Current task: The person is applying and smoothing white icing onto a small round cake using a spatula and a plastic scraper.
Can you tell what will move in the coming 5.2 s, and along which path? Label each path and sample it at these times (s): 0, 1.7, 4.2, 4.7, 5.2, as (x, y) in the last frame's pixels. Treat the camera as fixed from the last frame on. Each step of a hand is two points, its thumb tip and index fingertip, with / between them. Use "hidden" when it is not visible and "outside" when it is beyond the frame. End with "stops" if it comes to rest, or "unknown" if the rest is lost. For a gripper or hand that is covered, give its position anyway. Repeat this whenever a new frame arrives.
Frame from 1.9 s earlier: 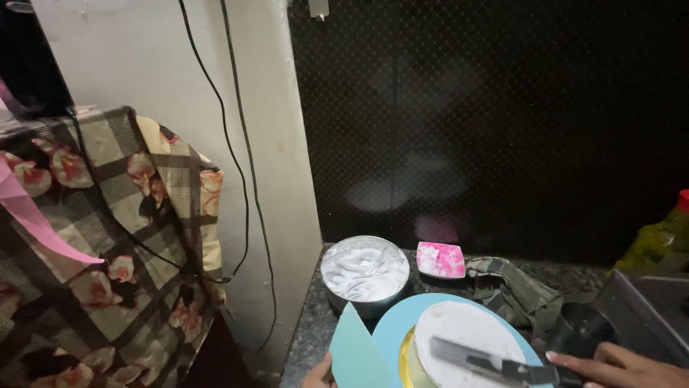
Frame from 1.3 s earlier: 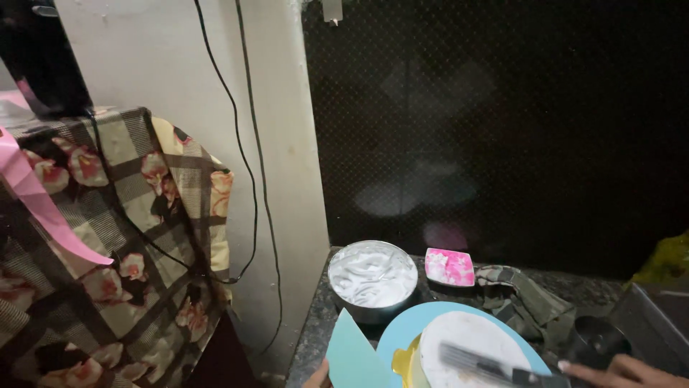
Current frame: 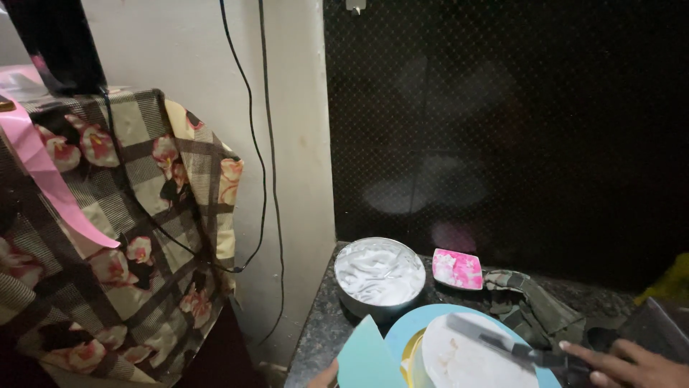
metal icing spatula with black handle: (515, 348) (478, 373) (532, 369) (541, 380) (549, 381)
turquoise plastic scraper: (366, 358) (356, 349) hidden hidden (370, 371)
light blue cake turntable: (472, 368) (468, 363) hidden hidden outside
white iced round cake on gold board: (477, 357) (480, 350) hidden hidden (470, 372)
right hand: (592, 373)/(575, 351) (590, 377)/(569, 354) outside/(595, 387) outside outside

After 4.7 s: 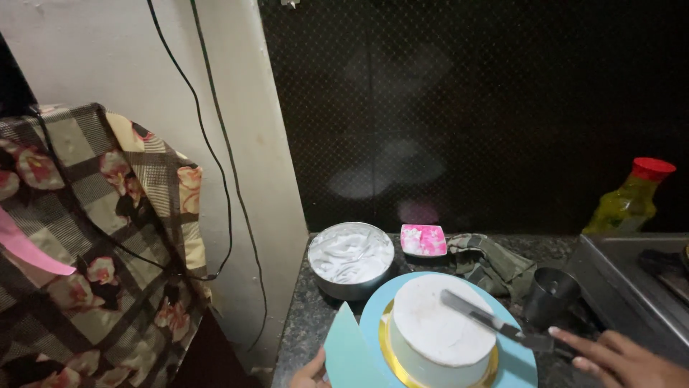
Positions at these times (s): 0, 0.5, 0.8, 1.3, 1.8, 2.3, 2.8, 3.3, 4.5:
metal icing spatula with black handle: (506, 329) (513, 328) (497, 359) (481, 373) (438, 337) (462, 327) (457, 335) (446, 242) (459, 234)
turquoise plastic scraper: hidden (350, 354) (359, 365) (351, 354) (369, 337) (380, 337) (375, 316) (344, 303) (349, 296)
light blue cake turntable: hidden (447, 345) (446, 345) (451, 342) (451, 325) stops
white iced round cake on gold board: hidden (445, 335) (446, 336) (455, 335) (460, 321) stops
right hand: (584, 363)/(561, 338) (590, 368)/(574, 342) outside/(557, 360) outside/(544, 373) (521, 362)/(501, 337) (552, 342)/(522, 316) (605, 340)/(578, 323) (496, 258)/(486, 261) (492, 247)/(484, 245)

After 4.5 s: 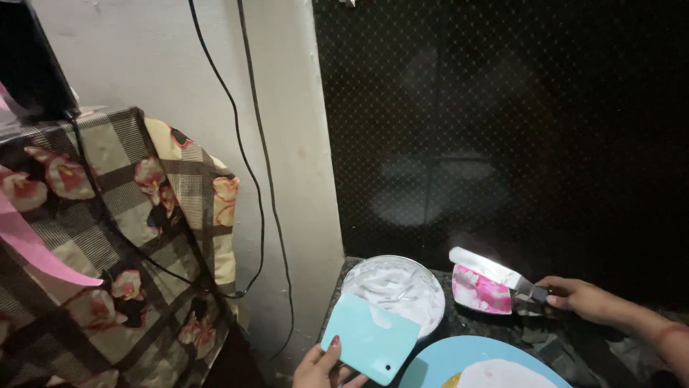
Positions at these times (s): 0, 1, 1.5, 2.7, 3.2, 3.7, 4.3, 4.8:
turquoise plastic scraper: (370, 337) (389, 330) (428, 311) (626, 321) (587, 324) (585, 331) (595, 337) (607, 349)
light blue cake turntable: (484, 373) (484, 373) (484, 373) (484, 373) outside outside outside outside
left hand: (334, 340)/(343, 343) (353, 332)/(362, 334) (391, 311)/(399, 316) (414, 344)/(408, 342) (410, 371)/(396, 365) (416, 374)/(401, 375) (424, 364)/(406, 366) (428, 365)/(416, 358)
right hand: (549, 299)/(538, 294) (549, 305)/(539, 286) (528, 295)/(518, 282) (685, 373)/(660, 357) (603, 367)/(609, 356) (603, 372)/(613, 364) (613, 382)/(623, 376) outside

